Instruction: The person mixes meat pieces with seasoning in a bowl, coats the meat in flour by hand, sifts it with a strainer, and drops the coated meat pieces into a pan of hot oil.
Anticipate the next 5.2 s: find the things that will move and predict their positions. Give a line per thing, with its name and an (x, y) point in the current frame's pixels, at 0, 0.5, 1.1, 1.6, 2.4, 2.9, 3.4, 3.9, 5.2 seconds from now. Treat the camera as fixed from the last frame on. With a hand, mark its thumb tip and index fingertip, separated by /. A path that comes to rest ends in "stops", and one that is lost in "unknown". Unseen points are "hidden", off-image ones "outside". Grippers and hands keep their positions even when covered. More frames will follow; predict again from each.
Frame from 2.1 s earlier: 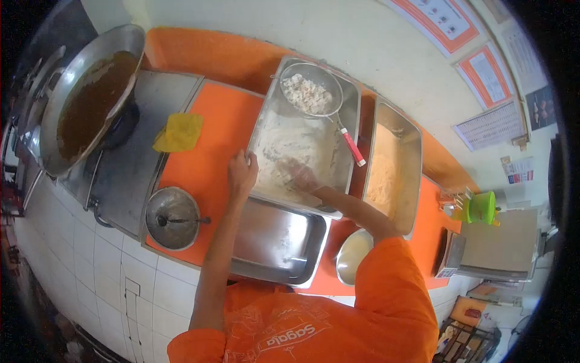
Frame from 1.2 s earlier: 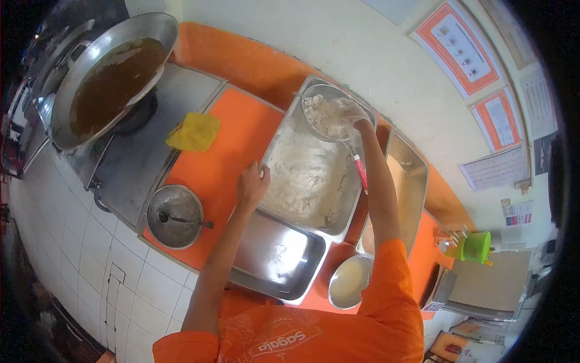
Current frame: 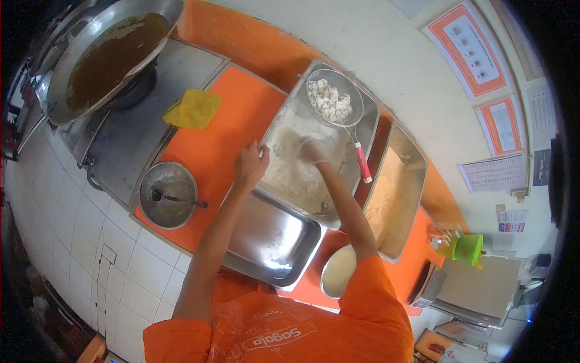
right hand: (293, 148)/(292, 143) (274, 190)/(269, 174) (293, 188)/(298, 175) (310, 161)/(310, 147) (342, 90)/(344, 82) (310, 185)/(307, 181) (271, 189)/(269, 184) (339, 122)/(332, 114) (337, 100)/(337, 99)

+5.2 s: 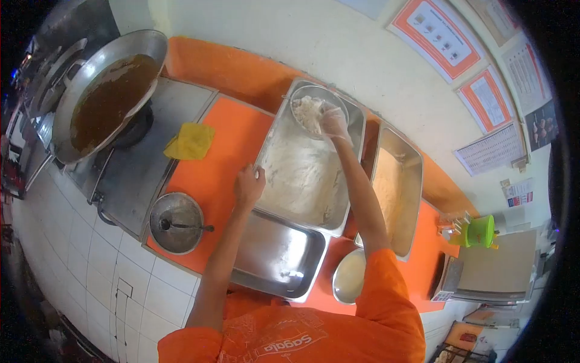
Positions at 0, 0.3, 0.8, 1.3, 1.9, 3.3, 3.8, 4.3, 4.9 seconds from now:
mesh strainer with red handle: (318, 113) (318, 113) (330, 128) (346, 121) (327, 121) (336, 131) (338, 128) (329, 130) (333, 135)
flour-coated meat pieces: (311, 113) (316, 115) (331, 127) (344, 118) (325, 122) (340, 126) (339, 129) (330, 130) (335, 131)
left hand: (259, 167)/(253, 171) (259, 167)/(253, 171) (257, 173)/(252, 176) (257, 173)/(251, 171) (256, 175)/(252, 176) (256, 168)/(250, 163) (175, 256)/(171, 245) (181, 264)/(177, 257) (185, 263)/(182, 257)
right hand: (321, 113)/(321, 112) (341, 133)/(342, 134) (335, 155)/(331, 155) (339, 170)/(333, 171) (316, 173)/(312, 176) (311, 171)/(307, 175) (311, 176)/(308, 180) (307, 170)/(305, 172) (309, 182)/(307, 185)

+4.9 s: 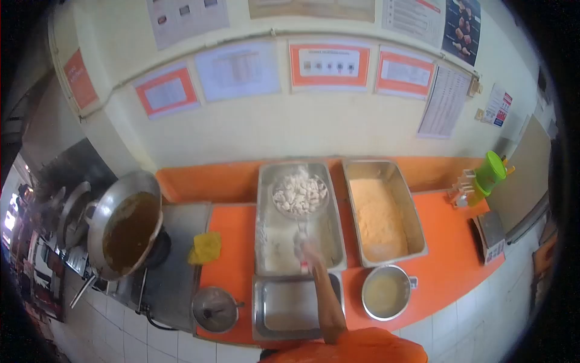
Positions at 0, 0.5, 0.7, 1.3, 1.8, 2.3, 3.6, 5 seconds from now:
mesh strainer with red handle: (300, 197) (301, 198) (301, 203) (298, 197) (287, 194) (289, 197) (274, 166) (111, 188)
flour-coated meat pieces: (299, 193) (300, 195) (300, 198) (298, 200) (286, 198) (289, 202) (264, 170) (111, 194)
left hand: (230, 336)/(227, 333) (234, 334)/(230, 330) (235, 332)/(232, 330) (262, 264)/(266, 264) (283, 215)/(286, 218) (282, 213)/(282, 223) (247, 197)/(239, 227) (105, 200)/(107, 210)
right hand: (299, 240)/(298, 243) (302, 233)/(299, 237) (299, 236)/(296, 241) (296, 238)/(293, 239) (275, 248)/(276, 238) (298, 245)/(300, 243) (281, 177)/(230, 159) (124, 150)/(126, 142)

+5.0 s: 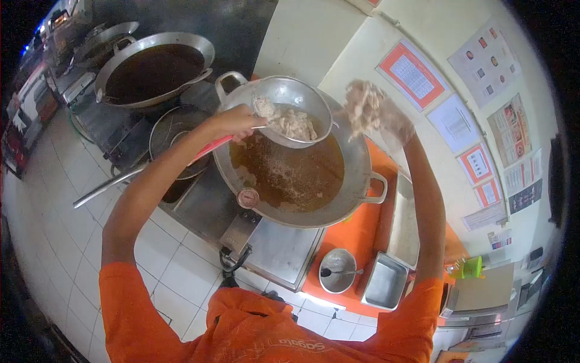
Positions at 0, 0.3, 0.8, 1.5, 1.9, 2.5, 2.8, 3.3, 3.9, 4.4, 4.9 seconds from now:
mesh strainer with red handle: (288, 113) (285, 111) (288, 115) (297, 114) (306, 118) (298, 120) (288, 110) (268, 83) (262, 82) (287, 97) (294, 106)
flour-coated meat pieces: (290, 123) (285, 119) (288, 123) (291, 121) (291, 122) (282, 128) (306, 93) (303, 136) (291, 168) stops
left hand: (267, 120)/(256, 129) (268, 118)/(257, 128) (271, 121)/(258, 131) (280, 124)/(266, 133) (284, 128)/(270, 137) (279, 132)/(263, 140) (269, 120)/(259, 129) (251, 97)/(242, 106) (246, 97)/(237, 108) (267, 112)/(260, 117) (270, 121)/(258, 130)
right hand: (362, 108)/(353, 91) (340, 170)/(333, 159) (327, 157)/(327, 153) (316, 130)/(313, 120) (296, 129)/(288, 115) (285, 132)/(278, 119) (301, 100)/(295, 87) (303, 141)/(298, 131) (325, 134)/(323, 129) (301, 115)/(298, 110) (291, 118)/(291, 111)

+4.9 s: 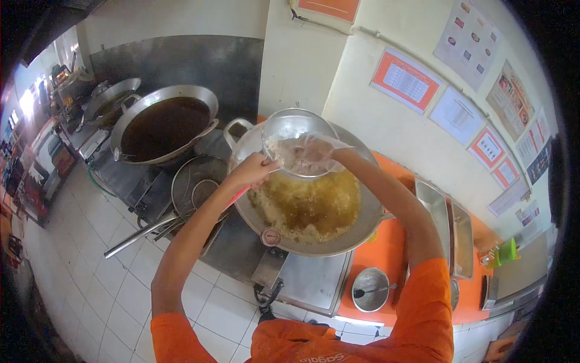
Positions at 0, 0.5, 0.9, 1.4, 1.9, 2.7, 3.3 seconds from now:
mesh strainer with red handle: (298, 144) (302, 147) (297, 144) (292, 144) (280, 142) (287, 142) (417, 140)
left hand: (279, 163)/(269, 172) (283, 166)/(274, 175) (276, 165)/(269, 174) (273, 165)/(267, 172) (263, 161)/(256, 169) (270, 162)/(259, 174) (409, 151)/(404, 160)
right hand: (299, 155)/(297, 148) (301, 171)/(299, 162) (294, 169)/(291, 161) (293, 173)/(290, 166) (320, 141)/(316, 135) (379, 142)/(375, 142) (466, 184)/(462, 183)

